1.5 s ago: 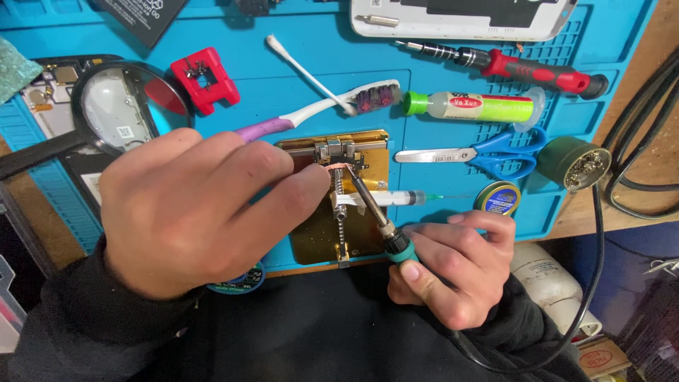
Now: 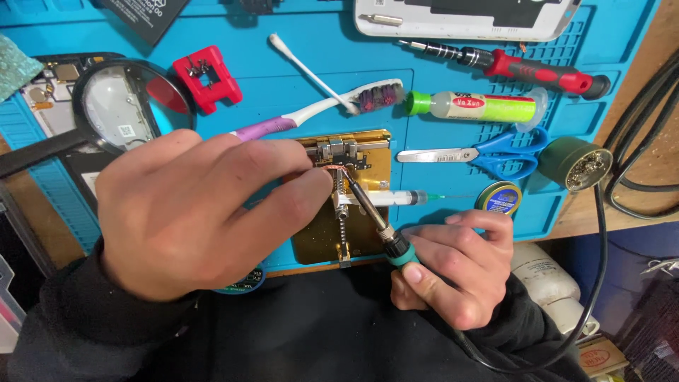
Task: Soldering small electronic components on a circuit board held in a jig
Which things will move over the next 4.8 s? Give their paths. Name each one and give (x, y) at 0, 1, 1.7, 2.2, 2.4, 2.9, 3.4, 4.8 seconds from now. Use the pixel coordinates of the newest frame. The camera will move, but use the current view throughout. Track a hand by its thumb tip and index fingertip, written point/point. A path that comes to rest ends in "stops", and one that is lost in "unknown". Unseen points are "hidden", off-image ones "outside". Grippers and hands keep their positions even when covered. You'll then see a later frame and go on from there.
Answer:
soldering iron with green grip: (401, 253) (432, 255) (427, 258) (427, 262) (428, 265) (530, 306) (617, 333) (625, 278)
copper desoldering wick on pink spool: (331, 168) (318, 155) (322, 156) (322, 156) (322, 158) (224, 218) (152, 217) (70, 212)
black magnifying glass: (132, 108) (132, 108) (132, 108) (132, 108) (132, 108) (132, 108) (132, 108) (382, 241)
left hand: (301, 166)/(320, 171) (298, 184)/(325, 171) (300, 200)/(319, 176) (299, 193)/(321, 173) (301, 192)/(321, 174) (194, 217)/(198, 247) (98, 218)/(128, 229) (301, 235)/(303, 238)
right hand: (403, 280)/(416, 278) (438, 284)/(462, 275) (433, 288)/(455, 279) (432, 292)/(454, 283) (435, 297)/(456, 287) (515, 356)/(543, 323) outside/(591, 343) (593, 338)/(608, 285)

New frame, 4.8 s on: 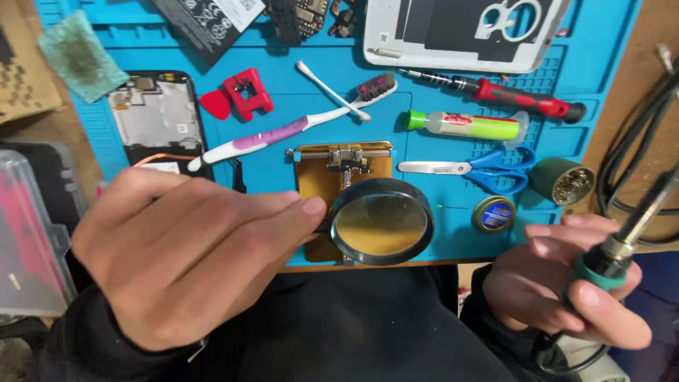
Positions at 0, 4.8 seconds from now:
soldering iron with green grip: (602, 272) (575, 266)
right hand: (573, 327)/(589, 281) (551, 323)/(561, 273)

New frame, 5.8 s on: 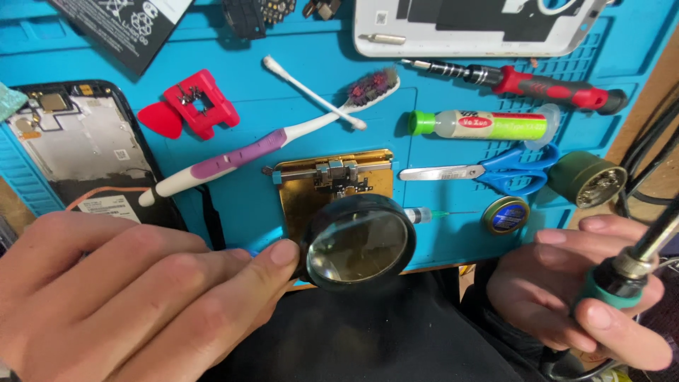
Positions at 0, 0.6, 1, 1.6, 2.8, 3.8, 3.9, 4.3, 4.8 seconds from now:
soldering iron with green grip: (613, 289) (620, 322) (637, 361) (631, 364) outside outside outside outside outside
black magnifying glass: hidden (247, 101) outside outside outside stops
round tin of brass wool tip cleaner: (588, 179) (588, 179) (588, 179) (588, 179) (588, 179) (588, 179) (588, 179) (464, 351) outside
right hand: (585, 354)/(592, 300) (589, 357)/(600, 346) outside/(605, 366) outside/(603, 359) outside outside outside outside outside

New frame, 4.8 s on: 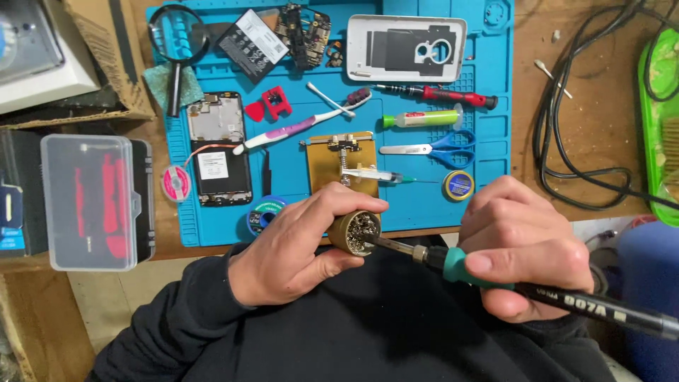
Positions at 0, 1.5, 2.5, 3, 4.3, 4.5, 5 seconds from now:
soldering iron with green grip: (458, 265) (414, 259) (414, 279) (422, 272) (422, 278) (420, 269) (424, 266)
round tin of brass wool tip cleaner: (355, 232) (325, 227) (327, 247) (323, 243) (341, 242) (330, 237) (328, 236)
left hand: (363, 259)/(380, 206) (332, 258)/(348, 202) (338, 276)/(356, 222) (330, 276)/(352, 217) (359, 273)/(364, 215) (348, 272)/(358, 212) (340, 268)/(357, 210)
right hand: (500, 307)/(470, 261) (423, 295)/(427, 255) (442, 310)/(430, 276) (453, 309)/(436, 277) (458, 313)/(433, 277) (459, 312)/(438, 273) (461, 304)/(441, 270)

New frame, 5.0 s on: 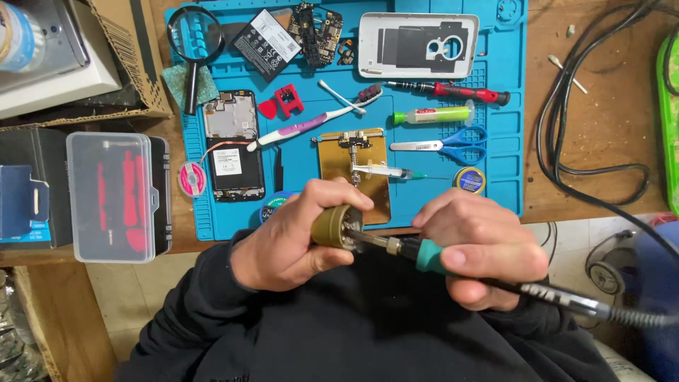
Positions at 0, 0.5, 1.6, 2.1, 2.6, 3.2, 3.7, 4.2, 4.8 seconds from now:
soldering iron with green grip: (432, 256) (430, 255) (577, 230) (604, 200) (599, 187) (554, 192) (546, 189) (528, 215) (517, 239)
round tin of brass wool tip cleaner: (337, 227) (344, 221) (372, 218) (421, 210) (416, 198) stops
stained green sponge: (189, 85) (189, 85) (189, 85) (189, 85) (189, 85) (189, 85) (176, 113) (263, 156) (361, 205)
left hand: (349, 257)/(366, 203) (354, 252)/(367, 195) (389, 235)/(395, 196) (413, 228)/(426, 199) (370, 213)/(370, 175) (163, 89)/(167, 95) (183, 117)/(160, 111) (261, 151)/(255, 152) (338, 183)/(349, 194)
right hand: (468, 294)/(449, 261) (465, 284)/(447, 252) (644, 249)/(607, 219) (634, 236)/(578, 221) (613, 220)/(572, 188) (572, 213)/(578, 191) (563, 211)/(565, 190) (560, 256)/(559, 219) (585, 287)/(534, 255)

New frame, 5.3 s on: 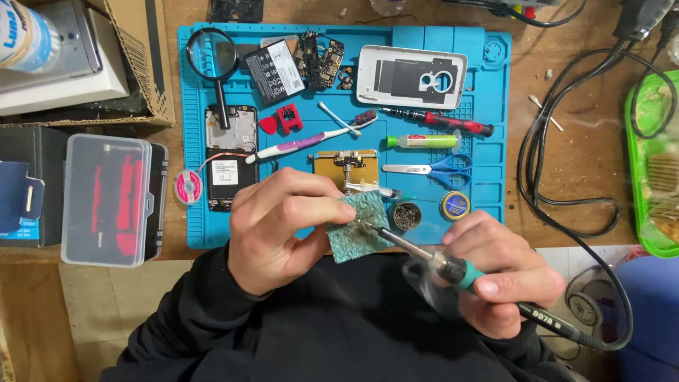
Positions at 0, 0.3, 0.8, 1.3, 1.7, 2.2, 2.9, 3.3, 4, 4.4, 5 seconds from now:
soldering iron with green grip: (465, 275) (463, 276) (446, 270) (421, 277) (450, 280) (495, 244) (429, 196) (337, 131) (379, 166) (420, 193) (457, 203)
stained green sponge: (359, 226) (362, 227) (359, 224) (343, 189) (255, 162) (163, 110) (183, 89) stops
left hand: (333, 204)/(348, 208) (336, 213)/(348, 211) (348, 229)/(345, 193) (322, 192)/(293, 139) (245, 165)/(194, 114) (159, 147)/(158, 120) (424, 231)/(428, 216) (354, 164)/(356, 146) (397, 202)/(396, 181) (434, 221)/(435, 210) (444, 255)/(449, 209)
right hand: (507, 309)/(485, 288) (504, 310)/(481, 288) (481, 303)/(461, 281) (426, 308)/(423, 292) (475, 314)/(467, 298) (503, 284)/(517, 256) (448, 251)/(467, 219) (551, 292)/(522, 276) (569, 192)/(568, 192) (554, 199)/(553, 197) (451, 236)/(488, 202)

